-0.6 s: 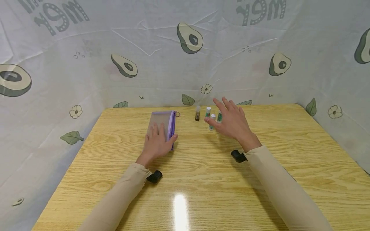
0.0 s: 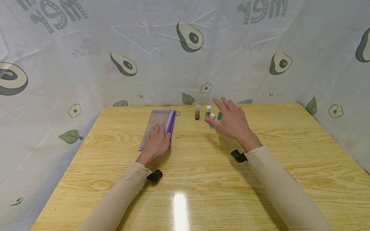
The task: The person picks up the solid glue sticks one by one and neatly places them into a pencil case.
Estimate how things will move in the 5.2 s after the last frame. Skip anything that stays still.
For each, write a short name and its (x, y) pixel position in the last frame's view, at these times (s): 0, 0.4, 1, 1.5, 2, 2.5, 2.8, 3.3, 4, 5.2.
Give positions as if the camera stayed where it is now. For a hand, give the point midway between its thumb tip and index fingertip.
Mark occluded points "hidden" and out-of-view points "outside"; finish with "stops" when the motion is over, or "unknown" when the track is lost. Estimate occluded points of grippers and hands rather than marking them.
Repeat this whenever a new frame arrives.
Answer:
left hand: (169, 127) (167, 128) (164, 127) stops

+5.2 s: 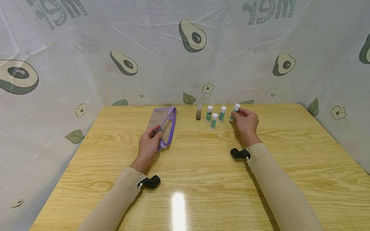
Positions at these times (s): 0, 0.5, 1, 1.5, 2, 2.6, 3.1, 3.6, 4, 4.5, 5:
green glue stick with white cap: (235, 112) (236, 106) (235, 102) (232, 102) (226, 98) (214, 93) (204, 92) (194, 93) (192, 94) (187, 96) (184, 97)
right hand: (238, 110) (240, 104) (239, 100) (236, 97) (231, 94) (219, 93) (209, 93) (199, 94) (196, 94) (191, 97) (188, 97)

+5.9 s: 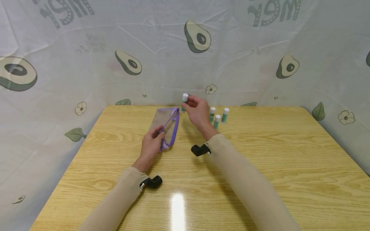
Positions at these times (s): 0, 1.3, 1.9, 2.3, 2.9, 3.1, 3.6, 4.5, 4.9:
green glue stick with white cap: (184, 103) (181, 111) (179, 114) (177, 115) (177, 117) (177, 117) (176, 118) (172, 124) (169, 123)
right hand: (187, 101) (183, 110) (182, 112) (181, 113) (180, 115) (180, 115) (180, 115) (181, 117) (181, 118)

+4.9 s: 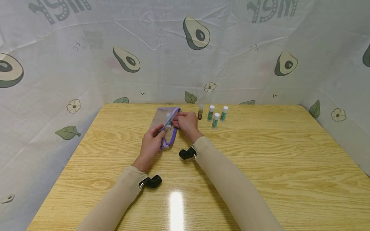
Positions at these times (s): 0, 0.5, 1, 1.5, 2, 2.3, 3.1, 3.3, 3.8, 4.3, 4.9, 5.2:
right hand: (179, 116) (182, 115) (184, 106) (190, 100) (196, 97) (199, 95) (209, 93) (213, 91) (223, 88) (228, 90) (232, 92) (232, 99)

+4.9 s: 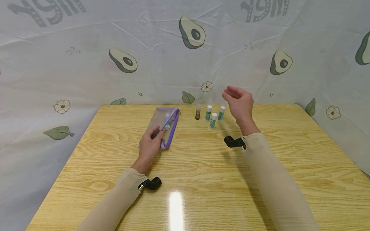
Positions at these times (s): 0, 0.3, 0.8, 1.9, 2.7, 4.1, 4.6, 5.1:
green glue stick with white cap: (221, 114) (221, 114) (221, 114) (221, 114) (221, 113) (221, 100) (220, 95) (213, 93)
right hand: (228, 90) (229, 97) (227, 105) (225, 112) (225, 112) (224, 98) (222, 93) (216, 91)

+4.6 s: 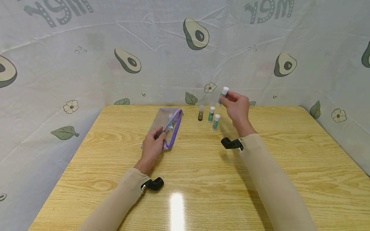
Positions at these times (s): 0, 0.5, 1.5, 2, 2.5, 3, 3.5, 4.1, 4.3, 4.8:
green glue stick with white cap: (223, 96) (216, 94) (198, 96) (190, 98) (187, 102) (185, 107) (182, 110) (179, 113) (179, 114) (179, 116)
right hand: (226, 95) (219, 92) (201, 95) (193, 97) (189, 101) (188, 105) (185, 108) (183, 112) stops

